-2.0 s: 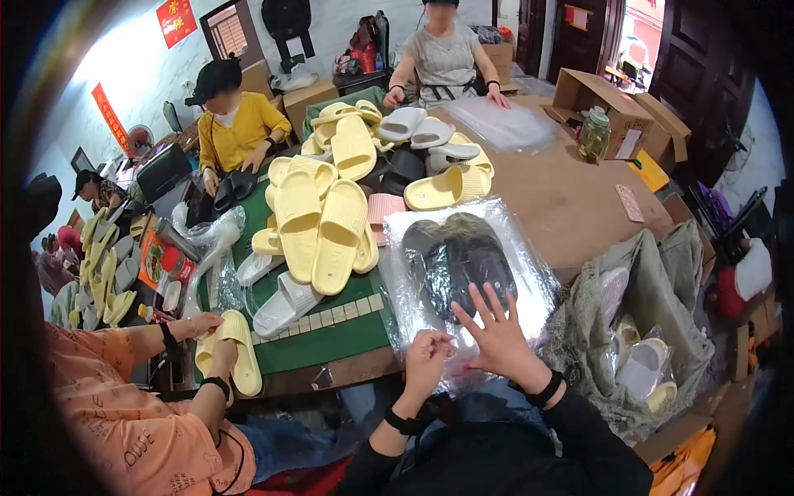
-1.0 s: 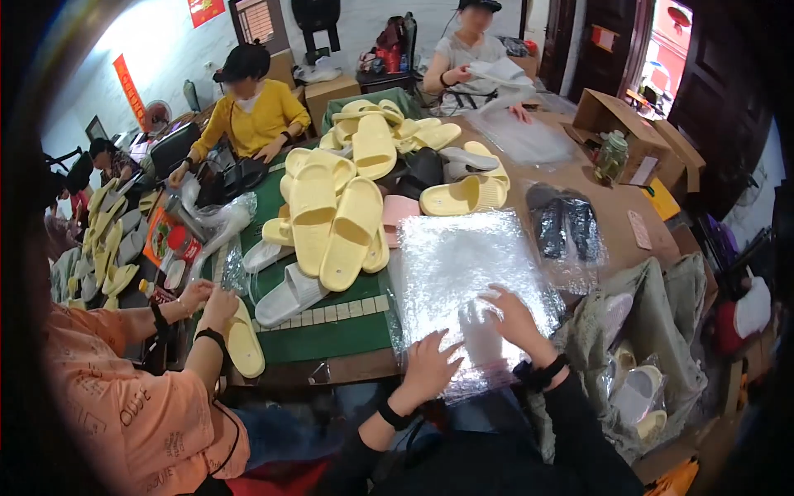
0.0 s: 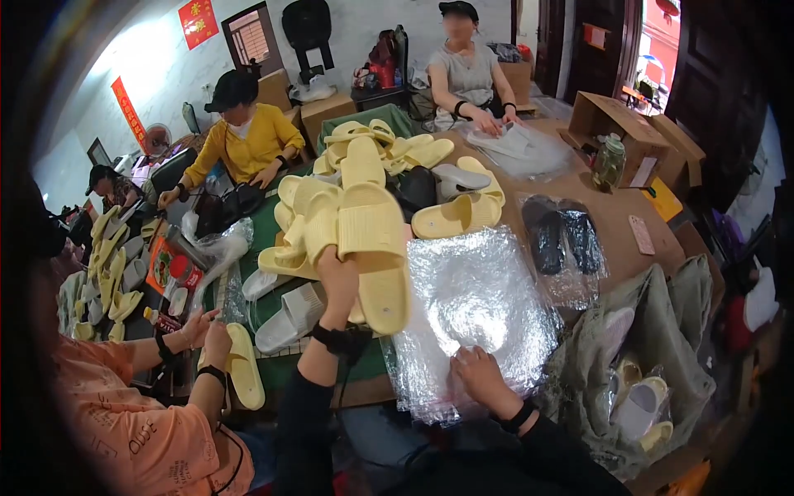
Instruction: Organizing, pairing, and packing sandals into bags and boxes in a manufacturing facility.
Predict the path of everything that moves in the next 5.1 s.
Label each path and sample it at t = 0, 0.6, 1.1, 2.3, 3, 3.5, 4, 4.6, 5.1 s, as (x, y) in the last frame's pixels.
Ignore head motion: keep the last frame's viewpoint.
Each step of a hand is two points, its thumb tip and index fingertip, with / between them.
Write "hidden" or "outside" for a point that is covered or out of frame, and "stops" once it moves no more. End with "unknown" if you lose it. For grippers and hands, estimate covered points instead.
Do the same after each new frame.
pair of yellow sandals: (360, 250) (462, 279) (454, 281) (478, 440) (481, 429) (483, 435) (480, 428) (511, 389) (489, 336)
clear plastic bag: (471, 316) (471, 316) (471, 316) (471, 316) (474, 311) (472, 310) (472, 313) (460, 309) (448, 316)
left hand: (347, 254)/(345, 252) (470, 332)/(452, 301) (456, 395)/(451, 373) (436, 368)/(440, 353) (435, 347)/(435, 345) (441, 370)/(448, 358) (429, 343)/(431, 332) (452, 351)/(453, 338) (499, 386)/(509, 368)
right hand: (464, 372)/(455, 359) (459, 371)/(454, 360) (452, 306)/(452, 289) (523, 446)/(492, 432) (525, 447)/(498, 426) (529, 451)/(499, 431) (521, 446)/(496, 426) (519, 412)/(525, 396) (499, 372)/(503, 357)

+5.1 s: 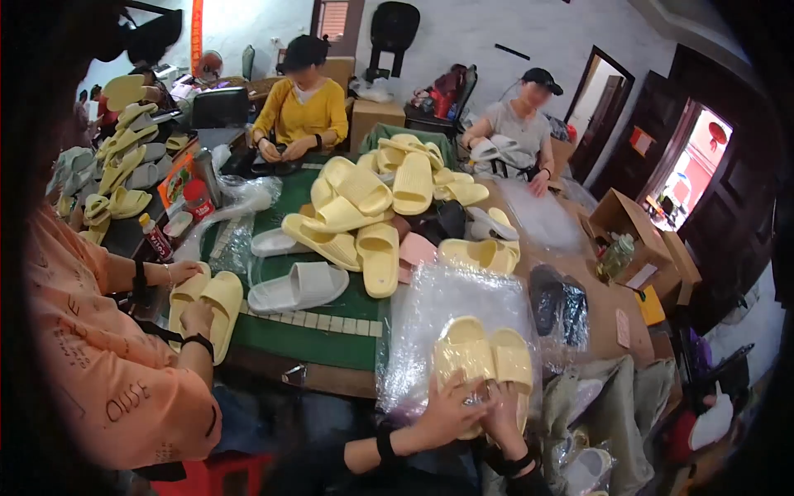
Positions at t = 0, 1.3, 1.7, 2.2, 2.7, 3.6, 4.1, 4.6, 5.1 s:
pair of yellow sandals: (483, 368) (465, 347) (491, 370) (553, 299) (546, 285) stops
clear plastic bag: (462, 337) (458, 355) (492, 376) (569, 299) (548, 302) stops
pair of yellow sandals: (205, 310) (205, 310) (205, 310) (205, 310) (205, 310) (205, 310) (394, 317) (404, 307) (423, 369)
left hand: (478, 415)/(493, 402) (499, 403)/(511, 380) (449, 389)/(452, 368) (449, 411)/(456, 390) (448, 412)/(453, 393) (438, 413)/(447, 398) (439, 418)/(441, 413) (445, 414)/(443, 403) (440, 429)/(452, 408)
right hand: (475, 405)/(483, 393) (504, 403)/(510, 375) (570, 350)/(563, 343) (632, 248)/(627, 236) (577, 301)/(578, 286) (365, 344)/(373, 311) (363, 320)/(382, 297) (388, 316)/(412, 289) (443, 410)/(435, 379)

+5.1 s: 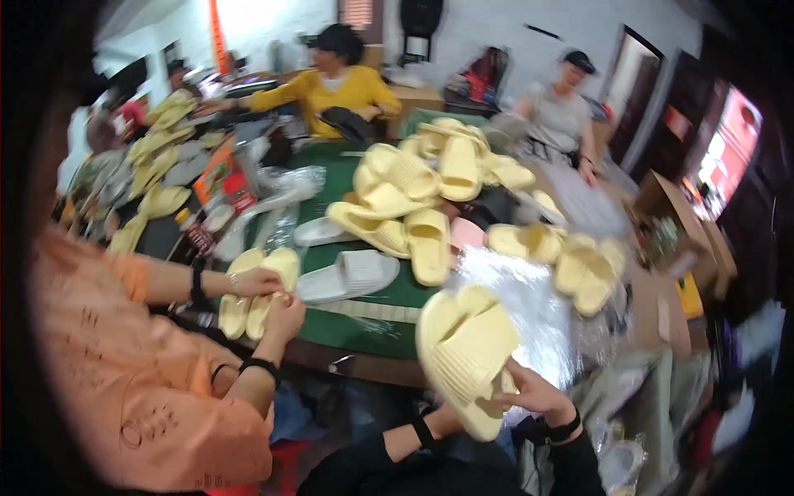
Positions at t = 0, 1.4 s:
pair of yellow sandals: (469, 356) (534, 412)
left hand: (483, 416)/(496, 396) (483, 369)/(490, 356)
right hand: (491, 398)/(483, 366) (527, 419)/(531, 420)

